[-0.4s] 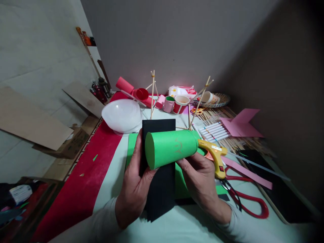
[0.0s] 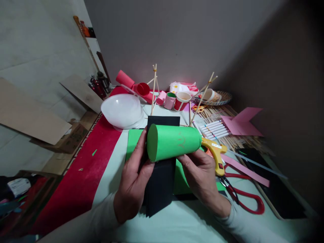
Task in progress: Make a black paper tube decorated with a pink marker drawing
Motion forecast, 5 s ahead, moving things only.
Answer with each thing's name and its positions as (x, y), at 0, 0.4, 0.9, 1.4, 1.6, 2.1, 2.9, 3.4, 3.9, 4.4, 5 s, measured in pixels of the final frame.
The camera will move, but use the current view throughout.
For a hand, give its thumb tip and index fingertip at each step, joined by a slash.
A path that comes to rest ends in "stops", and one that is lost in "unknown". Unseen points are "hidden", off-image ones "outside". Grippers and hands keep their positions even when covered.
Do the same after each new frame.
green paper cup: (174, 142) (161, 148) (164, 150) (158, 148) (161, 146) (161, 141) (160, 146) (164, 134) (169, 113) (161, 103) (162, 104)
black paper sheet: (161, 172) (156, 174) (149, 175) (148, 176) (150, 175) (161, 172) (152, 181) (168, 180) (168, 172) (159, 155) (165, 184)
left hand: (156, 158)/(145, 131) (137, 145)/(143, 139) (132, 150)/(135, 144) (128, 144)/(137, 141) (135, 145)/(143, 139) (144, 145)/(143, 138) (132, 141)/(139, 140) (149, 147)/(153, 140) (156, 151)/(147, 141) (147, 141)/(140, 135) (167, 157)/(163, 143)
right hand: (175, 154)/(173, 152) (174, 156)/(172, 158) (189, 159)/(181, 157) (182, 161)/(170, 158) (185, 159)/(172, 159) (181, 150)/(176, 150) (181, 164)/(173, 166) (180, 144)/(175, 139) (182, 121)/(177, 120) (162, 108)/(164, 102) (169, 133)/(164, 132)

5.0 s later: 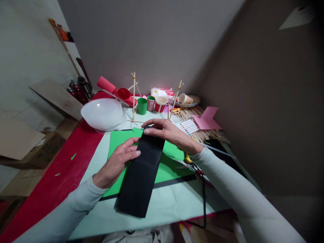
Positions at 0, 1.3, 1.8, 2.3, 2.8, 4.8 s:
black paper sheet: (143, 172) (142, 147) (139, 154) (130, 173) (129, 172) (160, 135)
left hand: (144, 150)/(142, 139) (141, 135)/(142, 131) (129, 127)/(128, 124) (66, 111)/(87, 113) (106, 134)/(113, 140) (141, 137)/(136, 133)
right hand: (143, 128)/(142, 130) (158, 155)/(164, 165) (156, 165)/(154, 176) (155, 177)/(157, 189) (157, 172)/(152, 170) (174, 141)/(169, 141)

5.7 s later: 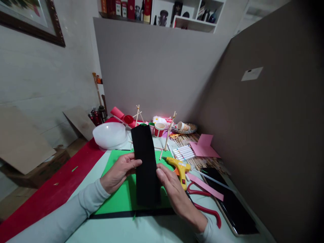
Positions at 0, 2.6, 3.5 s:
black paper sheet: (146, 165) (121, 153) (119, 150)
red-handled scissors: (200, 200) (200, 200) (183, 191)
left hand: (146, 161)/(147, 158) (118, 151)/(122, 145) (113, 151)/(119, 146)
right hand: (159, 169)/(152, 178) (204, 194)/(192, 186) (187, 203)/(183, 186)

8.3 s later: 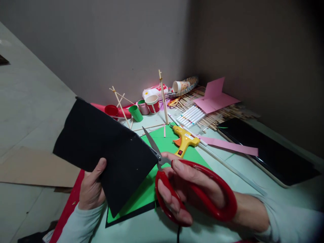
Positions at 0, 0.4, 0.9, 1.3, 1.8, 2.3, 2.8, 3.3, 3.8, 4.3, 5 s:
black paper sheet: (107, 150) (110, 151) (112, 155) (111, 154) (127, 162) (127, 162) (126, 159) (104, 173) (55, 166) (100, 150) (92, 134)
red-handled scissors: (180, 178) (180, 178) (179, 180) (180, 182) (183, 180) (181, 177) (180, 181) (163, 160) (123, 144) (131, 108) (162, 159)
left hand: (104, 155)/(101, 147) (106, 154)/(100, 144) (105, 157)/(102, 146) (105, 155)/(101, 145) (116, 159)/(111, 147) (116, 159)/(110, 147) (117, 159)/(110, 144) (101, 167)/(112, 159) unknown
right hand: (170, 156)/(167, 190) (171, 157)/(164, 187) (166, 161)/(156, 164) (168, 158)/(155, 168) (172, 158)/(156, 157) (171, 153)/(157, 155) (170, 160)/(158, 158) (149, 170)/(133, 145) (121, 154)/(105, 132) (95, 129)/(129, 104) (149, 154)/(146, 166)

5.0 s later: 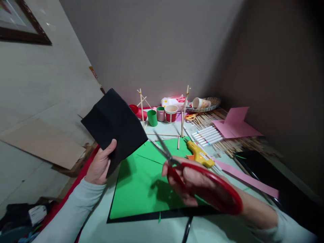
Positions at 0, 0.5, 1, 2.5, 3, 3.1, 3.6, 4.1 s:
black paper sheet: (114, 127) (115, 128) (118, 128) (122, 134) (111, 129) (110, 129) (125, 141) (131, 148)
red-handled scissors: (187, 174) (192, 184) (191, 182) (193, 184) (191, 180) (191, 181) (188, 183) (190, 186)
left hand: (117, 141)/(119, 131) (117, 139)/(117, 130) (117, 139)/(118, 131) (129, 144)/(125, 137) (120, 143)/(115, 140) (117, 144)/(112, 139) (123, 149)/(125, 141) (130, 152)/(130, 142)
right hand: (180, 166)/(166, 175) (187, 165)/(167, 195) (185, 162)/(167, 189) (187, 162)/(186, 202) (188, 158)/(182, 205) (186, 159)/(182, 206) (185, 163)/(177, 206) (187, 166)/(169, 162)

